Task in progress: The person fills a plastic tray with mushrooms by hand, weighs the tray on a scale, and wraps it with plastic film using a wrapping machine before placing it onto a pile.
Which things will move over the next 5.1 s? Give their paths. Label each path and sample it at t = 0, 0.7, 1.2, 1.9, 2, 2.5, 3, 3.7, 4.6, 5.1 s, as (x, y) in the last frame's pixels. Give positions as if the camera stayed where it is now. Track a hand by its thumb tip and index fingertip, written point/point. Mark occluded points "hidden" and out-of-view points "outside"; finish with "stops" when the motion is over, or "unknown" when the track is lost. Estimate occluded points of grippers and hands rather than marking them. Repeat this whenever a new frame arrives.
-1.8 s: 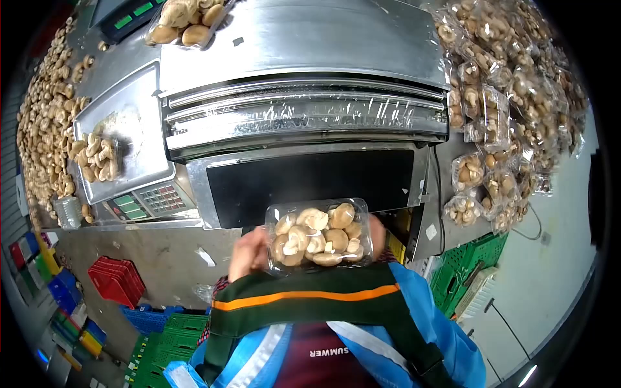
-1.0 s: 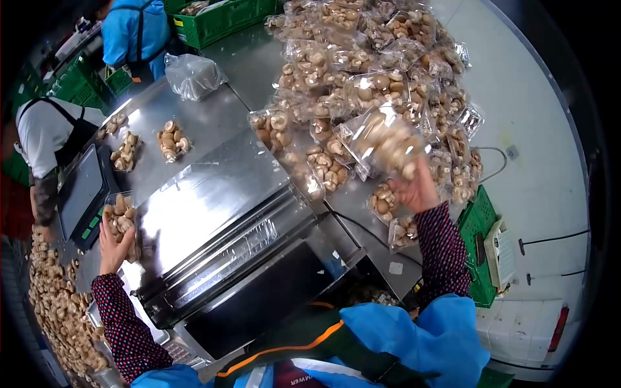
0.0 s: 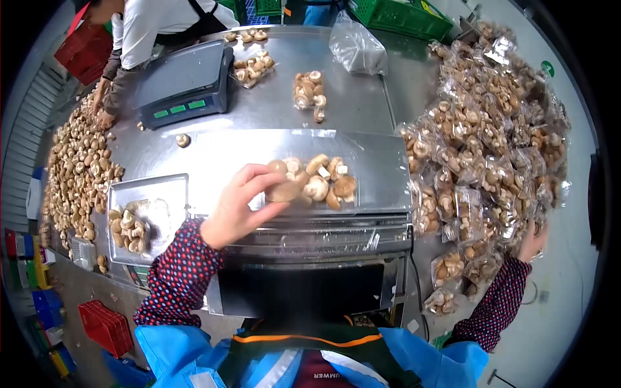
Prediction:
clear tray of mushrooms: (312, 182) (320, 188) (315, 183) (309, 179) (313, 176) (313, 176) (313, 176) (315, 292) (355, 333) (354, 322)
loose mushroom: (319, 115) (302, 110) (310, 114) hidden hidden hidden hidden hidden hidden hidden
clear plastic wrapping film: (310, 241) (310, 241) (310, 241) (310, 241) (310, 241) (306, 249) (322, 148) (311, 258) (308, 237) (308, 237)
left hand: (283, 210)/(290, 181) (289, 209)/(288, 149) (283, 210)/(276, 150) (267, 217)/(260, 181) (253, 229)/(245, 198) (229, 264)/(225, 276) (267, 110)/(279, 111) (266, 296)/(274, 271) (273, 325)/(281, 320) (283, 307)/(286, 312)
right hand: (534, 221)/(543, 219) (309, 114)/(311, 108) (317, 129)/(309, 114) (334, 191)/(331, 166) (354, 195)/(358, 173) (384, 265)/(389, 275) (374, 99)/(373, 100) (362, 279)/(348, 262) (401, 313)/(387, 316) (412, 313)/(402, 317)

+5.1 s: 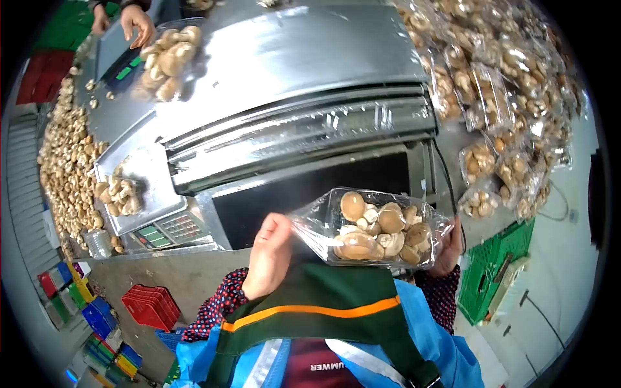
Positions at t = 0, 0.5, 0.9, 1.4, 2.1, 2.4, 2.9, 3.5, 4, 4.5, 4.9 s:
clear tray of mushrooms: (382, 230) (321, 246) (293, 251) (540, 178) hidden hidden hidden hidden hidden hidden hidden
clear tray of mushrooms: (169, 61) (169, 61) (169, 61) (177, 48) (311, 55) (304, 50) (308, 55) (274, 62) (274, 62) (278, 113) (307, 188)
clear plastic wrapping film: (306, 134) (306, 134) (306, 134) (306, 134) (306, 134) (312, 132) (301, 140) (276, 156) (256, 28) (277, 128) (307, 137)
left hand: (284, 222)/(290, 229) (250, 257)/(253, 258) (312, 232)/(318, 230) (193, 38)/(178, 4) (320, 53)/(315, 13) (223, 138)/(200, 153) (256, 90)/(243, 79) (190, 181)/(189, 204) (184, 22)/(198, 14) (167, 105)/(209, 90) (226, 210)/(239, 211)
right hand: (451, 214)/(440, 220) (384, 223)/(379, 231) (335, 233)/(334, 217) (543, 214)/(539, 202) (392, 69)/(389, 48) (401, 111)/(416, 115) (386, 60)/(391, 52) (389, 139)/(398, 153) outside (320, 59)/(316, 78) (368, 169)/(359, 175)

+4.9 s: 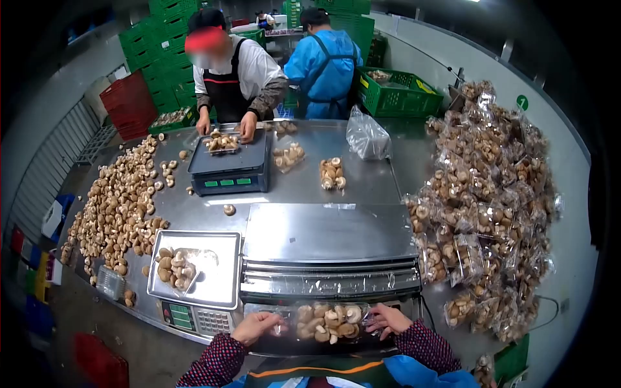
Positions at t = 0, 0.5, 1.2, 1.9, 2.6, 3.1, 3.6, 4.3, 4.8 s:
clear tray of mushrooms: (328, 322) (317, 370) (487, 303) hidden hidden hidden hidden hidden hidden
clear tray of mushrooms: (222, 143) (222, 143) (222, 143) (345, 236) (338, 234) (338, 234) (342, 225) (347, 321) (345, 333)
clear plastic wrapping film: (328, 287) (328, 287) (328, 287) (328, 287) (330, 285) (338, 294) (336, 239) (348, 298) (347, 282)
left hand: (276, 317)/(283, 321) (276, 358)/(279, 364) (315, 258)/(316, 233) (346, 255)/(350, 220) (269, 285)/(260, 287) (276, 299)/(271, 311) (315, 204)/(320, 204) (299, 315)/(305, 306) (272, 312)/(277, 322)
right hand: (373, 308)/(366, 315) (368, 354)/(367, 356) (495, 319)/(487, 310) (384, 233)/(384, 227) (393, 282)/(397, 289) (418, 294)/(428, 301) (355, 206)/(350, 204) (382, 300)/(372, 294) (404, 327)/(400, 335)

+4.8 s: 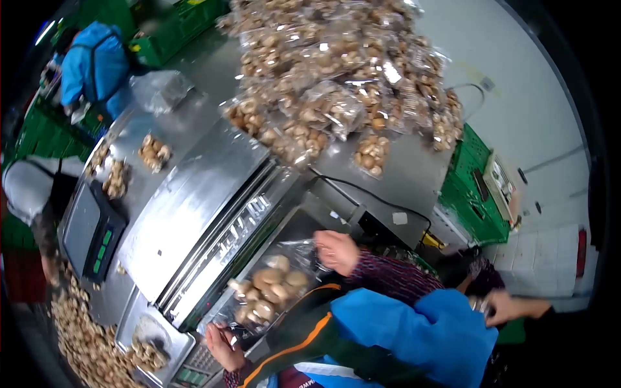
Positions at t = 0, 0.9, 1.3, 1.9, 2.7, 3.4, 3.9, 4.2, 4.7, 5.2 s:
clear tray of mushrooms: (269, 291) (253, 146) hidden hidden hidden hidden hidden hidden hidden hidden
clear tray of mushrooms: (154, 153) (154, 153) (154, 153) (134, 153) (175, 228) (191, 206) (195, 200) (195, 200) (195, 200) (208, 226)
clear plastic wrapping film: (228, 242) (228, 242) (228, 242) (228, 242) (214, 258) (210, 257) (210, 259) (216, 261) (166, 190) (210, 246)
left hand: (206, 325)/(218, 328) (198, 295)/(192, 291) (125, 241)/(123, 236) (142, 278)/(139, 275) (180, 300)/(175, 309) (156, 249)/(149, 241) (176, 301)/(168, 307) (185, 303)/(191, 313) (129, 208)/(128, 199) (144, 249)/(164, 240)
right hand: (319, 234)/(322, 245) (284, 102)/(269, 118) (163, 127)/(167, 129) (152, 138)/(150, 137) (250, 208)/(268, 196) (214, 184)/(210, 181) (250, 194)/(263, 185) (259, 215)/(272, 215) (159, 138)/(157, 142) (190, 189)/(194, 199)

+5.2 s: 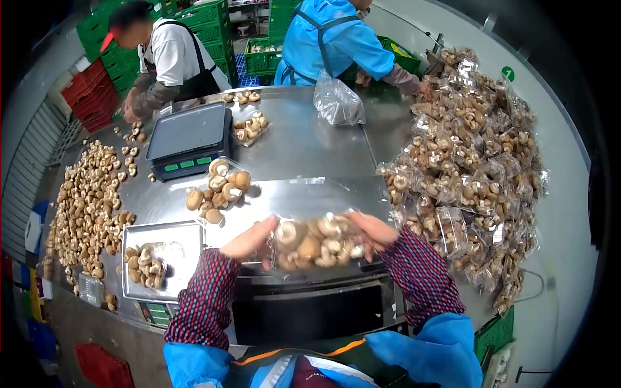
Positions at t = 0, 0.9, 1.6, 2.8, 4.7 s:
clear tray of mushrooms: (315, 242) (315, 355) (397, 154) hidden hidden
clear tray of mushrooms: (218, 190) (218, 190) (229, 180) (293, 216) (299, 206)
clear plastic wrapping film: (315, 262) (297, 272) (297, 272) (297, 272) (294, 191)
left hand: (276, 221)/(287, 226) (267, 346)/(274, 351) (223, 188)/(196, 169) (277, 240)/(282, 196) (265, 173)/(274, 174)
right hand: (350, 216)/(336, 221) (355, 345)/(353, 353) (427, 169)/(402, 172) (319, 238)/(313, 214) (329, 170)/(327, 172)

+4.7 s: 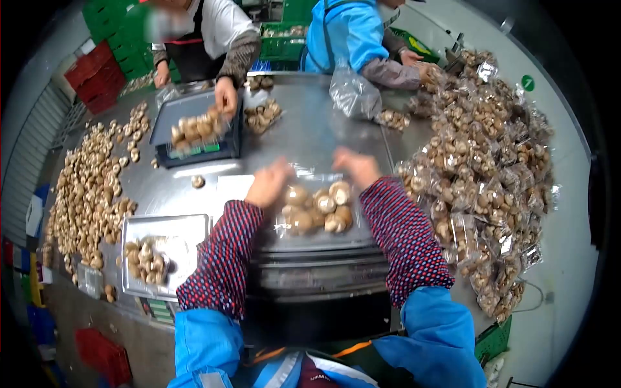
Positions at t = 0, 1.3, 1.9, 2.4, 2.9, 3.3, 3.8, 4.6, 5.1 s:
clear tray of mushrooms: (316, 207) (313, 353) (374, 293) (448, 134) hidden hidden hidden hidden hidden
clear tray of mushrooms: (198, 130) (198, 130) (198, 130) (244, 175) (312, 219) (312, 219) (312, 219) (315, 322) (315, 355)
clear plastic wrapping film: (316, 194) (284, 289) (284, 289) (284, 289) (284, 289) (304, 298) (315, 192) (317, 287) (315, 273)
left hand: (282, 169)/(290, 169) (269, 352)/(274, 356) (334, 295)/(341, 283) (259, 191)/(238, 161) (292, 255)/(279, 225) (242, 285)/(240, 293) (269, 166)/(278, 167) (263, 323)/(272, 320) (258, 349)/(261, 355)
right hand: (350, 169)/(347, 170) (357, 342)/(355, 348) (394, 284)/(374, 275) (484, 176)/(469, 170) (389, 238)/(393, 234) (379, 284)/(389, 291) (363, 159)/(362, 159) (358, 310)/(348, 299) (376, 338)/(374, 346)

